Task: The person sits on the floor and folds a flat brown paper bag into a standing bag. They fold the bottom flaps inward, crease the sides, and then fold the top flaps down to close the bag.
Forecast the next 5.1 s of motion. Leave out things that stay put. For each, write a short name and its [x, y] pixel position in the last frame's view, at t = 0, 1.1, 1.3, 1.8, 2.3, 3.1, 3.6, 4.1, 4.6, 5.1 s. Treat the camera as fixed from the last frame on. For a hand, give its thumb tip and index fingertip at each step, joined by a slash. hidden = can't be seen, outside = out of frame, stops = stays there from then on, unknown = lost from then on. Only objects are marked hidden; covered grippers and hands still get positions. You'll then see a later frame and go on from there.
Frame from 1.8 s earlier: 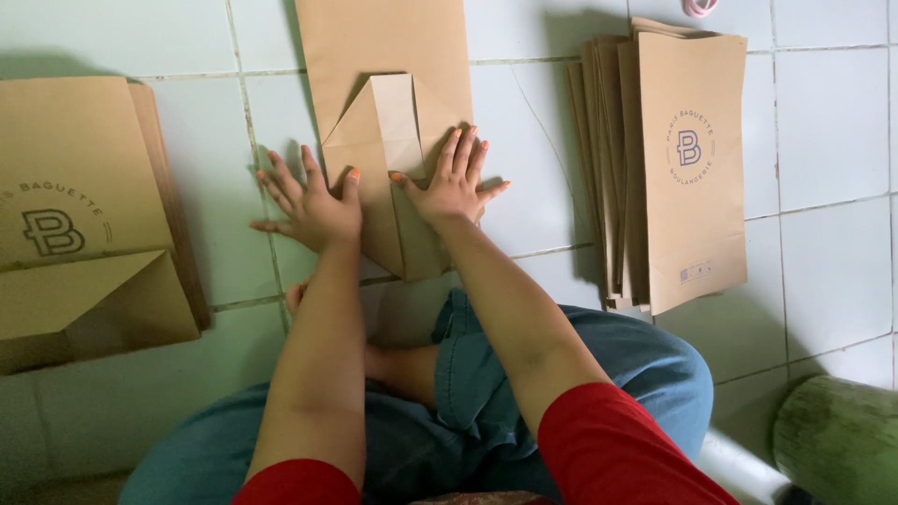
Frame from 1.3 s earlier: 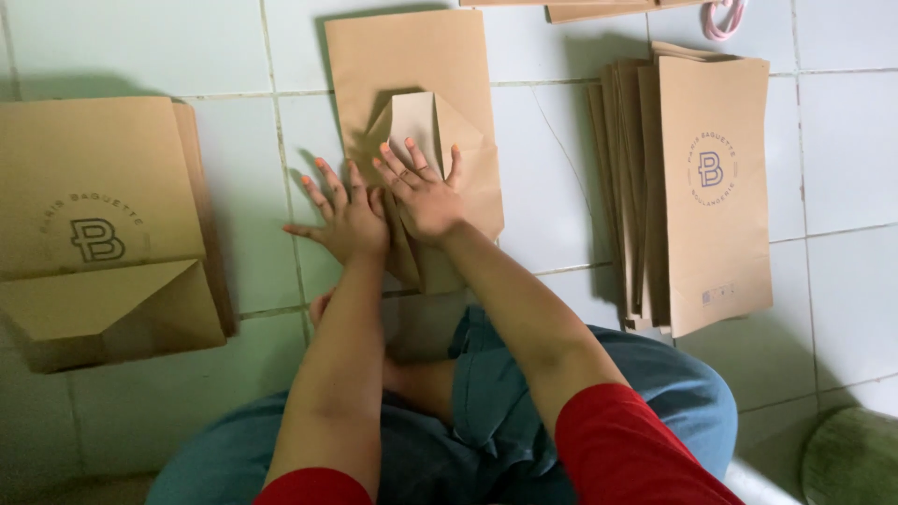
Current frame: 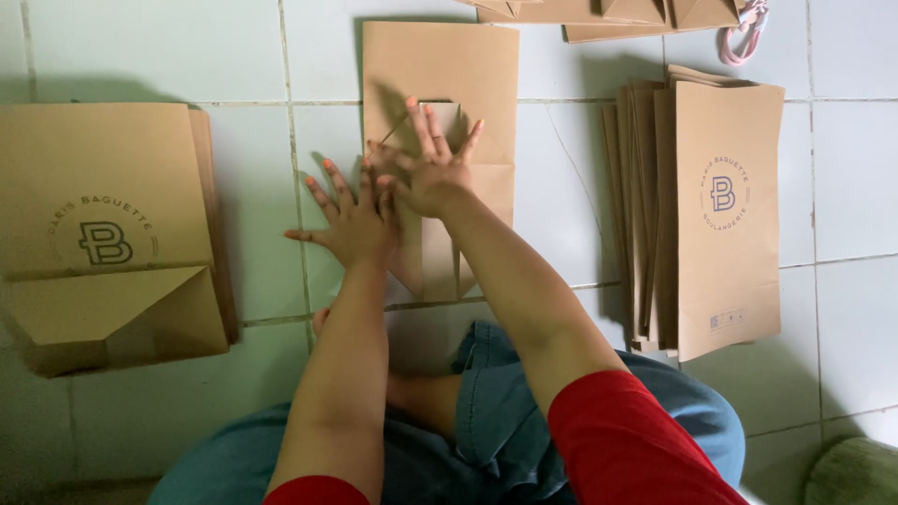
brown Paris Baguette paper bag: [438, 143] [439, 146] [438, 145] [441, 140] [439, 140] [432, 161] [424, 157] [424, 158] [424, 171] [426, 177]
left hand: [387, 188]/[364, 162] [383, 193]/[365, 160] [385, 192]/[361, 162] [388, 188]/[365, 157] [392, 193]/[369, 160] [383, 190]/[384, 127] [374, 181]/[379, 165] [387, 188]/[387, 196] [414, 234]/[394, 206] [414, 245]/[399, 210]
right hand: [378, 180]/[379, 150] [411, 134]/[425, 107] [413, 139]/[432, 103] [431, 114]/[428, 93] [488, 218]/[483, 178] [483, 184]/[492, 153] [461, 185]/[480, 160] [500, 190]/[495, 190] [482, 203]/[487, 191] [417, 219]/[416, 187]

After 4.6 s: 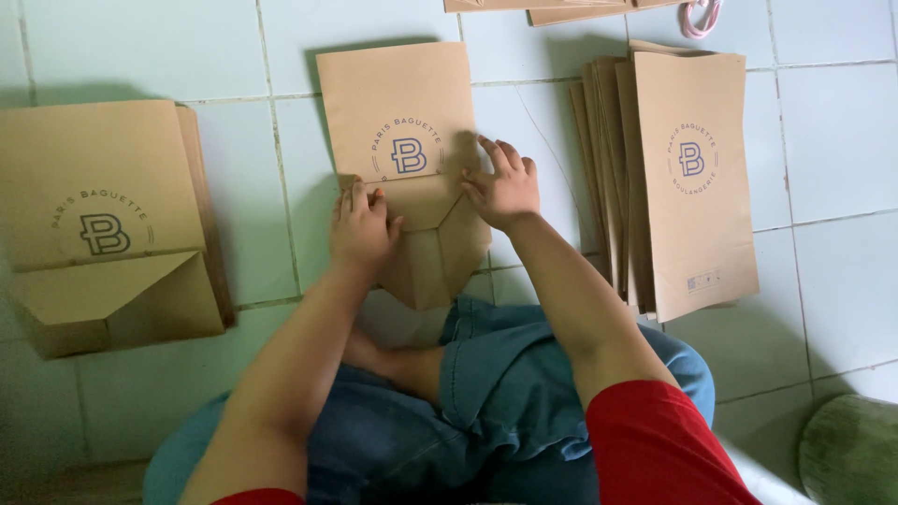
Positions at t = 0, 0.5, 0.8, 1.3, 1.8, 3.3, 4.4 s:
left hand: [399, 220]/[378, 195] [399, 230]/[383, 199] [389, 226]/[378, 200] [397, 228]/[358, 191] [407, 239]/[354, 190] [366, 229]/[356, 185] [375, 272]/[354, 191]
right hand: [461, 187]/[466, 176] [399, 204]/[397, 175] [375, 215]/[379, 187] [448, 205]/[459, 175] [443, 211]/[475, 169] [440, 190]/[416, 173] [440, 263]/[422, 240]

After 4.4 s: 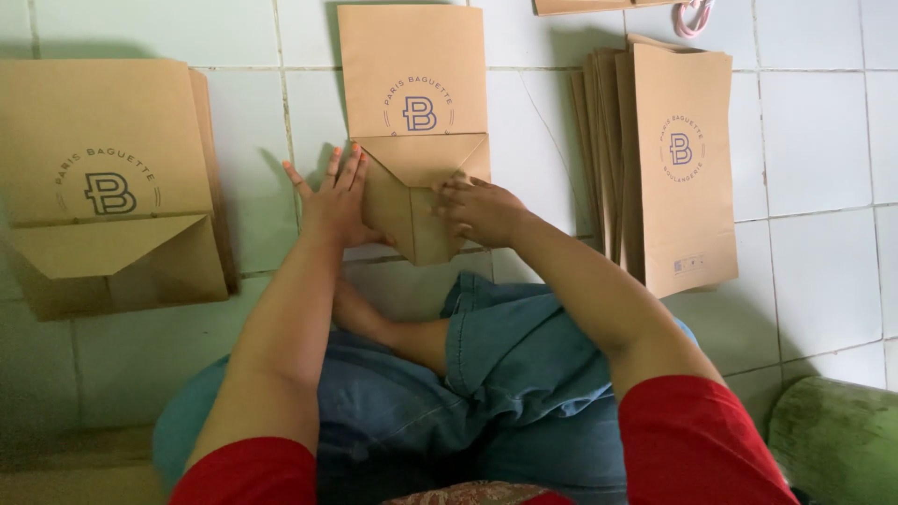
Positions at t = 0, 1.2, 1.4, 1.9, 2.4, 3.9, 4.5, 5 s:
left hand: [387, 240]/[370, 159] [388, 222]/[387, 223] [389, 224]/[386, 224] [392, 204]/[379, 210] [414, 201]/[421, 176] [403, 202]/[368, 165] [430, 170]/[408, 138] [414, 168]/[390, 135]
right hand: [449, 234]/[431, 213] [480, 229]/[450, 193] [479, 232]/[446, 199] [457, 197]/[458, 173] [449, 191]/[441, 177] [481, 216]/[487, 196] [414, 171]/[429, 125] [439, 170]/[461, 129]

